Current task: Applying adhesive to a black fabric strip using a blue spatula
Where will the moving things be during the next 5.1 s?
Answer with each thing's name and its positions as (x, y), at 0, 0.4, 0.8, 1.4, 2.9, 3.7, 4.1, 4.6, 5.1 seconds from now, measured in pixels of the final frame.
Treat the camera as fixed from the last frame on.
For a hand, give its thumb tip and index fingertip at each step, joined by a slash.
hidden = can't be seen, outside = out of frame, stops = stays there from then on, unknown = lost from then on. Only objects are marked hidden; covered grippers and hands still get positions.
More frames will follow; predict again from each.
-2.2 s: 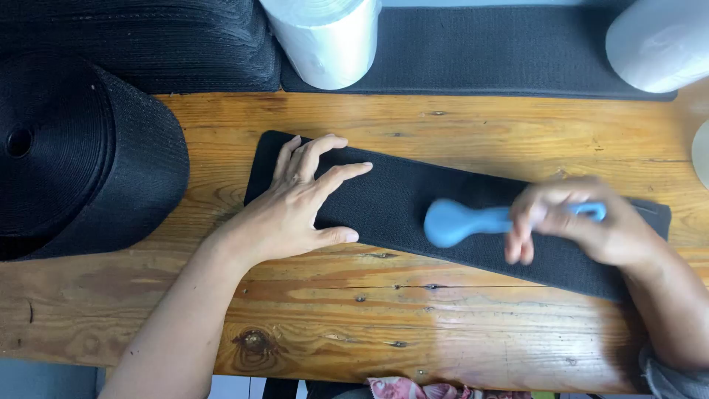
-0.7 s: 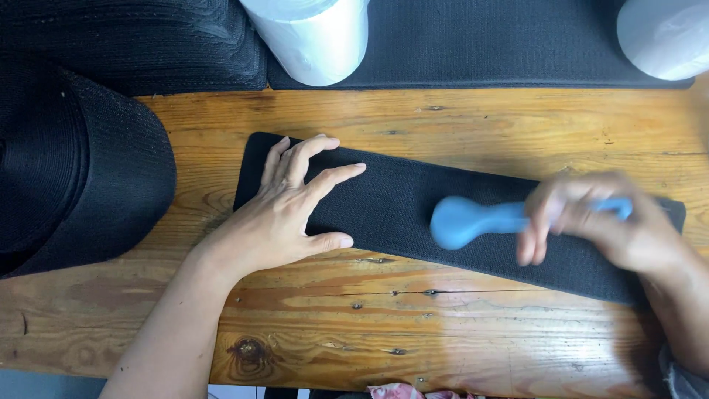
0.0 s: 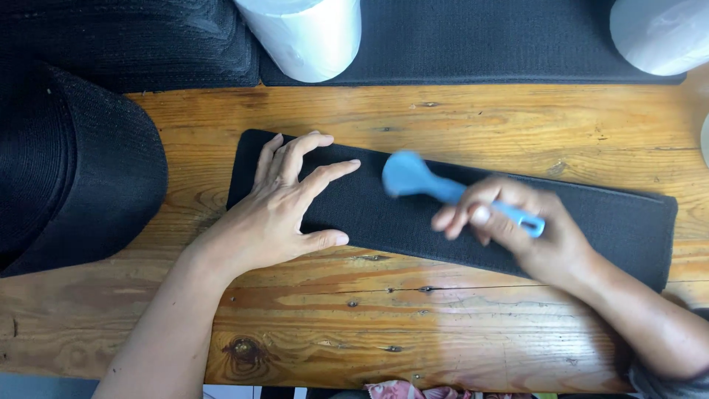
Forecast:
blue plastic brush (spatula-shaped): (456, 194) (444, 247) (481, 239) (506, 233) (500, 163) (489, 181) (482, 179) (503, 174) (530, 165)
black fabric strip: (450, 212) (449, 212) (448, 212) (448, 212) (396, 202) (395, 203) (392, 204) stops
left hand: (342, 239)/(355, 165) (342, 239)/(355, 167) (342, 239)/(355, 167) (341, 240)/(354, 168) (329, 249)/(336, 150) (347, 240)/(360, 164) stops
right hand: (474, 212)/(463, 224) (463, 256)/(453, 278) (500, 236)/(500, 270) (527, 229)/(525, 259) (522, 162)/(506, 194) (516, 184)/(504, 208) (501, 189)/(486, 202) (526, 167)/(503, 197) (557, 152)/(538, 184)

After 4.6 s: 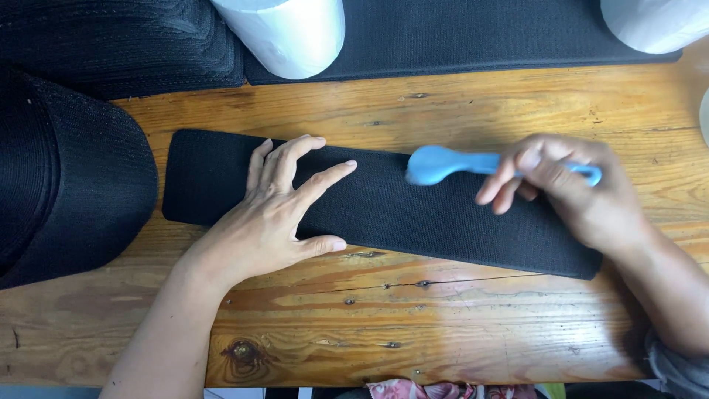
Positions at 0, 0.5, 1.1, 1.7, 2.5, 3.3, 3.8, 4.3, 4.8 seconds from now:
blue plastic brush (spatula-shaped): (496, 165) (524, 155) (518, 151) (523, 190) (553, 163) (511, 226) (507, 280) (492, 240) (502, 238)
black fabric strip: (383, 203) (384, 203) (363, 188) (363, 189) (369, 187) (368, 187) (370, 184) stops
left hand: (342, 243)/(352, 167) (341, 240)/(351, 167) (318, 235)/(319, 156) (317, 233)/(325, 157) (319, 236)/(327, 157) stops
right hand: (519, 157)/(498, 189) (551, 140)/(533, 174) (548, 142)/(528, 176) (543, 184)/(537, 214) (585, 143)/(558, 185) (537, 226)/(522, 257) (521, 271)/(534, 309) (509, 243)/(497, 271) (526, 248)/(510, 268)

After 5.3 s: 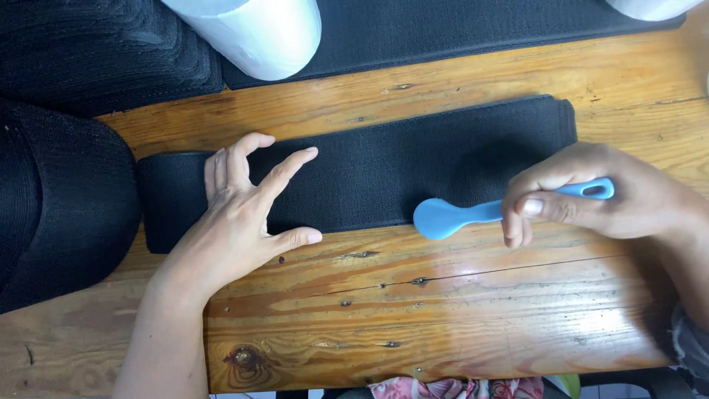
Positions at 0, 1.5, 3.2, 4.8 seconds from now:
blue plastic brush (spatula-shaped): (505, 208) (555, 154) (653, 38) (625, 120)
left hand: (316, 238)/(312, 154) (315, 237)/(312, 156) (318, 239)/(314, 158) (329, 233)/(326, 157)
right hand: (524, 209)/(512, 237) (588, 131)/(585, 174) outside/(669, 50) outside/(693, 119)

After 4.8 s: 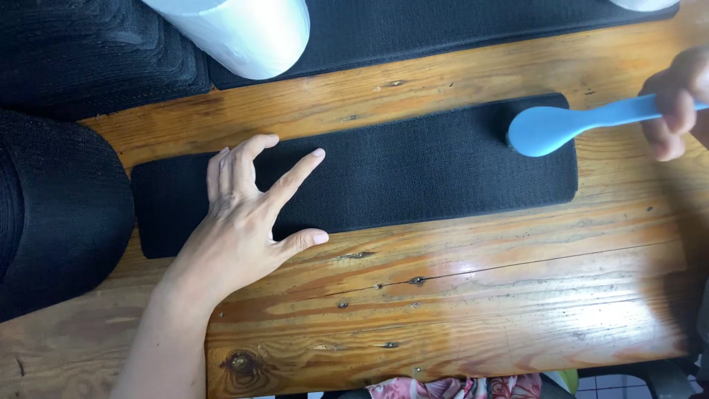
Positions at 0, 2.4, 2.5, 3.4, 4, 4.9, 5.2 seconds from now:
blue plastic brush (spatula-shaped): (620, 112) (629, 70) (572, 125) (573, 88) (538, 112) (486, 136) (480, 201)
right hand: outside/(688, 109) (687, 100)/(681, 92) (660, 115)/(629, 146) (623, 61)/(593, 105) (579, 99)/(556, 135) (516, 131)/(504, 160) (503, 181)/(499, 221)

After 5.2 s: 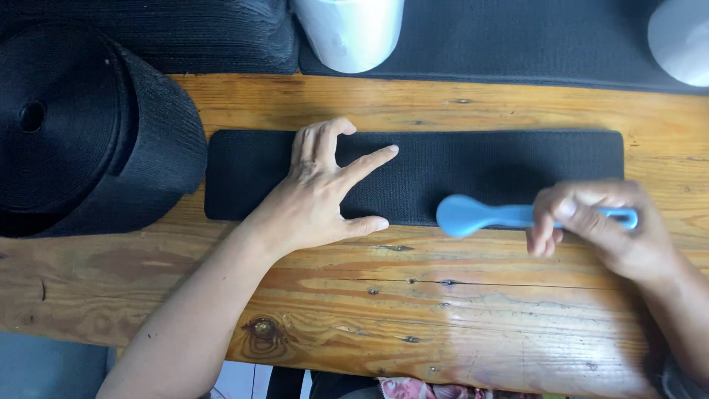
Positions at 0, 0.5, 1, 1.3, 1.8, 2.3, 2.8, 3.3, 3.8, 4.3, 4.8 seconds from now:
blue plastic brush (spatula-shaped): (530, 216) (544, 193) (589, 175) (601, 165) (592, 168) (568, 206) (513, 236) (454, 212) (469, 196) (460, 176) (440, 184)
black fabric strip: (415, 178) (442, 182) (520, 190) (533, 187) (524, 189) (517, 189) (518, 191) (521, 191) (511, 191) (511, 192) (496, 185)
left hand: (384, 222)/(393, 151) (409, 226)/(416, 154) (487, 239)/(481, 145) (469, 248)/(480, 152) (393, 244)/(398, 155) (378, 236)/(397, 166) (378, 236)/(395, 158) (382, 247)/(389, 140) (382, 254)/(390, 142) (386, 258)/(391, 142) (331, 236)/(342, 122)
right hand: (558, 200)/(542, 239) (568, 184)/(546, 222) (612, 151)/(585, 198) (631, 135)/(603, 182) (638, 139)/(616, 181) (607, 186)/(589, 223) (542, 219)/(530, 256) (467, 197)/(464, 236) (493, 187)/(492, 221) (486, 172)/(478, 200) (457, 170)/(461, 212)

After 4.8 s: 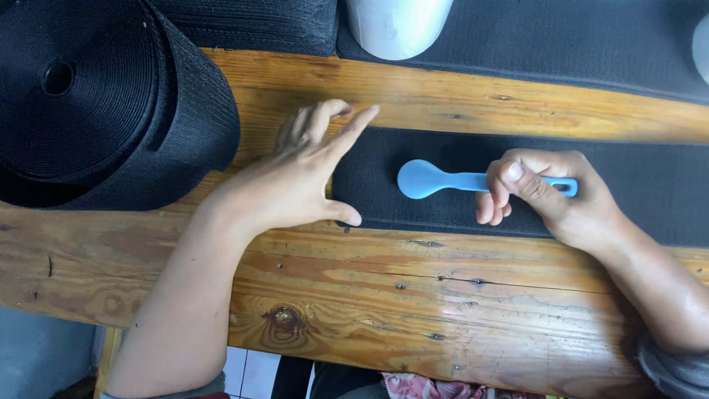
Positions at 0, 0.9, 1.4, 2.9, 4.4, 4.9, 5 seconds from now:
blue plastic brush (spatula-shaped): (483, 182) (470, 127) outside (635, 178) (671, 172) (695, 192) (691, 191)
black fabric strip: (537, 186) (537, 185) (547, 178) (535, 167) (551, 175) (541, 176) (539, 177)
left hand: (357, 228)/(380, 111) (356, 230)/(368, 111) (347, 215)/(362, 113) (355, 205)/(366, 86) (448, 221)/(482, 143) (422, 213)/(447, 134) (388, 215)/(417, 112)
right hand: (506, 168)/(501, 211) (485, 136)/(462, 157) (684, 159)/(694, 141) (634, 225)/(620, 201) (705, 168)/(669, 202) outside/(708, 221) outside/(706, 222)

